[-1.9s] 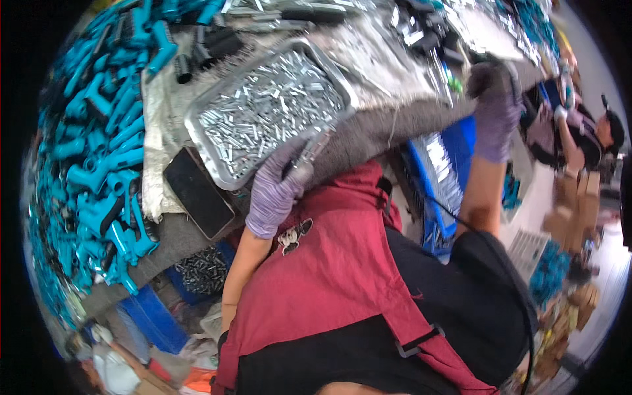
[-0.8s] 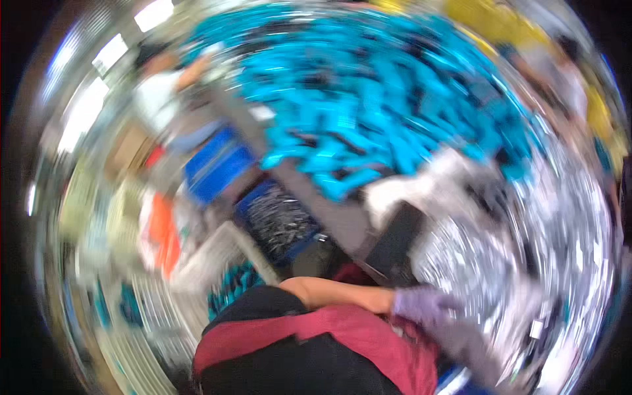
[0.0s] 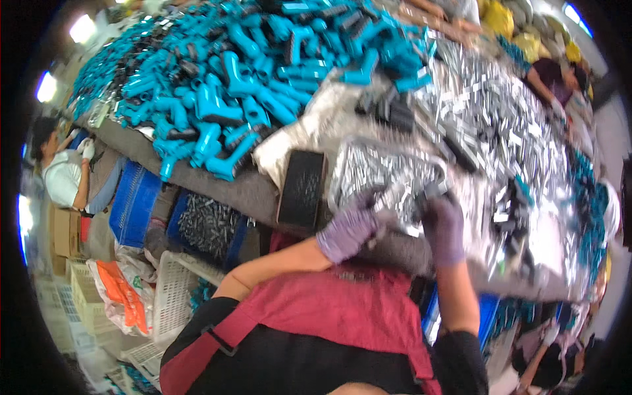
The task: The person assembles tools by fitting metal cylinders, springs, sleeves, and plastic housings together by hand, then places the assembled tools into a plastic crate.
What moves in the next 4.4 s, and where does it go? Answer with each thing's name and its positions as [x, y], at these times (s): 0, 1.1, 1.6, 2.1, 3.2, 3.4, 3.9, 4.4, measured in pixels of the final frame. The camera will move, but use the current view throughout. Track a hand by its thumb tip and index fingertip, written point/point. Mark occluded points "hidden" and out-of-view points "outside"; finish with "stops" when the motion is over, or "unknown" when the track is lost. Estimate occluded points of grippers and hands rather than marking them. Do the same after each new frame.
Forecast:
steel cylinder barrel: [389, 200] [368, 206] [381, 224] [379, 224] [355, 213] [342, 210] [379, 228] [387, 253]
slotted teal plastic sleeve: hidden hidden hidden hidden hidden [402, 86] [449, 192] [447, 224]
left hand: [390, 219]/[390, 190] [369, 218]/[365, 194] [372, 217]/[382, 225] [370, 217]/[381, 218] [350, 229]/[352, 205] [336, 200]/[343, 203] [373, 219]/[379, 222] [381, 246]/[389, 250]
right hand: [433, 200]/[432, 188] [457, 180]/[446, 174] [461, 183]/[449, 176] [453, 184]/[442, 179] [433, 85]/[431, 74] [419, 90]/[417, 78] [468, 186]/[465, 174] [475, 201]/[464, 202]

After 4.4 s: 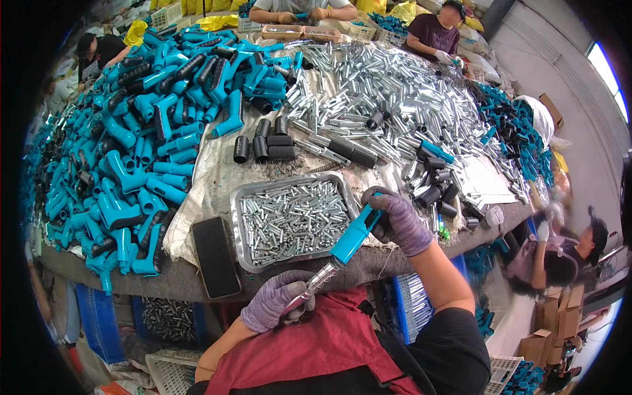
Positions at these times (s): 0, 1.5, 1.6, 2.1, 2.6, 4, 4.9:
steel cylinder barrel: [314, 285] hidden hidden hidden hidden hidden [277, 326]
slotted teal plastic sleeve: [357, 233] [318, 285] [317, 282] [292, 265] [294, 265] [322, 287] [276, 279]
small metal pin: hidden hidden hidden hidden [313, 215] hidden [272, 273]
left hand: [303, 283]/[315, 281] [315, 292]/[320, 265] [316, 295]/[322, 273] [289, 278]/[299, 272] [292, 277]/[302, 273] [318, 305]/[320, 286] [262, 278]/[290, 288]
right hand: [374, 198]/[366, 204] [321, 257]/[326, 257] [318, 255]/[323, 256] [317, 197]/[310, 190] [324, 219]/[319, 210] [303, 238]/[301, 226] [286, 288]/[286, 280]

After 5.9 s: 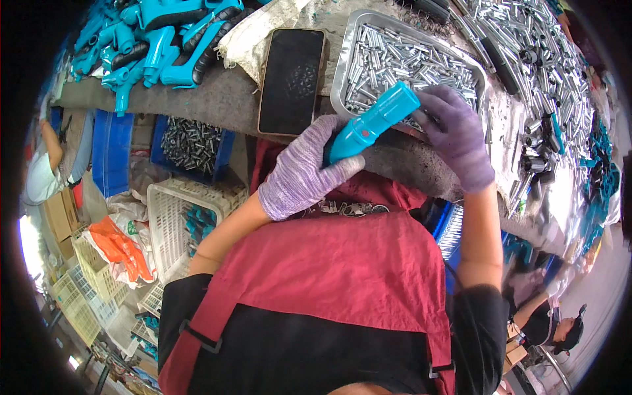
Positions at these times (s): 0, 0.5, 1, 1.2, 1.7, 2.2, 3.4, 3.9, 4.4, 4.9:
slotted teal plastic sleeve: [374, 122] [374, 116] [381, 132] [389, 131] [395, 140] [392, 143] [394, 148] [410, 167] [388, 190] [265, 73]
small metal pin: hidden [421, 99] [384, 121] [391, 124] [387, 138] hidden hidden hidden hidden hidden
black ribbed grip sleeve: [508, 79] [508, 79] [508, 79] [508, 79] [508, 79] [507, 79] [421, 164] [488, 135] [434, 168] [301, 42]
left hand: [360, 163]/[348, 123] [353, 163]/[353, 116] [362, 150]/[368, 125] [375, 172]/[379, 129] [371, 176]/[383, 129] [367, 163]/[389, 139] [374, 151]/[390, 146] [389, 152]/[409, 171] [390, 167]/[409, 182] [289, 85]/[263, 34]
right hand: [415, 113]/[415, 95] [424, 100]/[428, 94] [384, 143]/[392, 138] [395, 143]/[405, 141] [399, 149]/[390, 126] [507, 90]/[517, 78] [431, 192]/[432, 138] [487, 169]/[463, 108] [430, 199]/[419, 154] [475, 67]/[473, 55]

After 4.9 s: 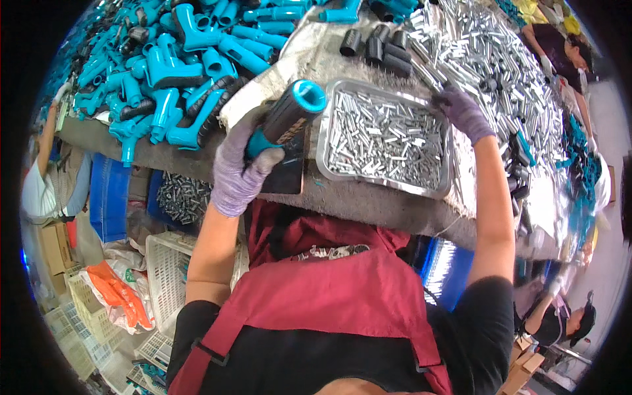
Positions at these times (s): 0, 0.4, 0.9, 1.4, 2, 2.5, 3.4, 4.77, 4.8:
slotted teal plastic sleeve: [263, 144] [248, 142] [252, 139] [254, 135] [262, 140] [254, 141] [256, 145] [240, 159] [239, 159]
black ribbed grip sleeve: [289, 117] [271, 120] [280, 117] [284, 111] [295, 123] [286, 124] [291, 128] [271, 141] [270, 141]
teal pistol-grip housing: [196, 124] [196, 124] [196, 124] [196, 124] [192, 135] [363, 3] [343, 99] [321, 112] [319, 110]
left hand: [282, 154]/[259, 110] [269, 149]/[248, 118] [272, 151]/[255, 113] [270, 146]/[258, 109] [274, 157]/[263, 126] [268, 155]/[260, 127] [285, 155]/[266, 124] [265, 165]/[251, 133] [264, 165]/[248, 133]
right hand: [439, 108]/[437, 96] [446, 102]/[445, 91] [348, 95]/[328, 86] [298, 89]/[277, 79] [216, 123]/[187, 120] outside [341, 126]/[331, 85] [312, 142]/[313, 91] [312, 145]/[311, 92]

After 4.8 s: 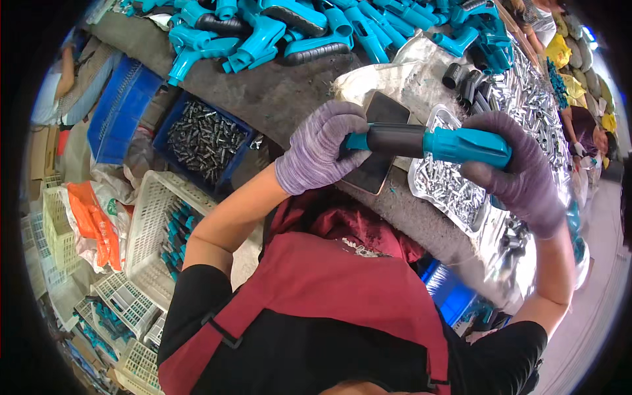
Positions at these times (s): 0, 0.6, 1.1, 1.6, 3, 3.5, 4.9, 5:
slotted teal plastic sleeve: [357, 141] [337, 156] [377, 228] [395, 234] [397, 173] [433, 122] [172, 254] [171, 253]
black ribbed grip sleeve: [396, 140] [369, 139] [419, 236] [433, 239] [437, 202] [445, 191] hidden hidden
teal pistol-grip housing: [468, 147] [459, 120] [491, 238] [497, 249] [470, 236] [449, 257] hidden hidden
left hand: [366, 156]/[369, 118] [355, 176]/[346, 119] [401, 260]/[407, 224] [420, 263]/[421, 217] [393, 171]/[419, 160] [474, 173]/[461, 125] [184, 249]/[182, 257] [180, 254]/[179, 263]
right hand: [465, 176]/[468, 129] [518, 147]/[492, 100] [540, 181]/[506, 162] [538, 259]/[526, 224] [459, 254]/[472, 228] [430, 282]/[446, 233] [397, 214]/[393, 201] [379, 220]/[378, 209]

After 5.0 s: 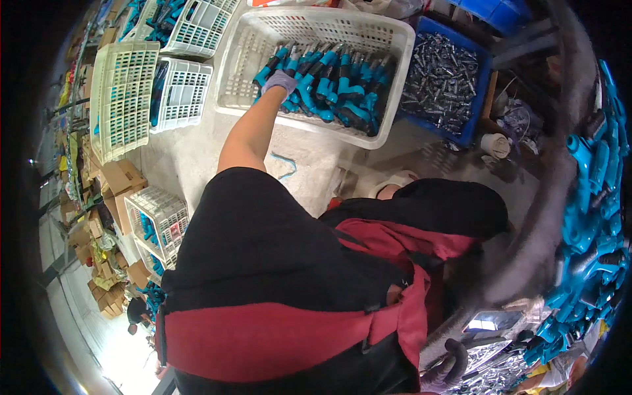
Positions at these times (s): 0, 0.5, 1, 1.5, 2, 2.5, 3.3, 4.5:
steel cylinder barrel: hidden hidden hidden hidden hidden [502, 372] [499, 360] [496, 357]
narrow steel tube: hidden hidden hidden hidden hidden [488, 374] [483, 377] [516, 354]
left hand: [301, 80]/[286, 79] [293, 90]/[279, 85] [288, 85]/[277, 79] [465, 256]/[482, 249] [467, 371]/[473, 380] [511, 376]/[512, 370] [509, 358]/[508, 354] [510, 357]/[509, 355]
right hand: [456, 355]/[457, 343] [406, 339]/[420, 327] [380, 335]/[394, 335] [419, 371]/[427, 372] [507, 351]/[507, 351] [495, 376]/[502, 371] [471, 383]/[478, 385] [475, 383]/[476, 379]

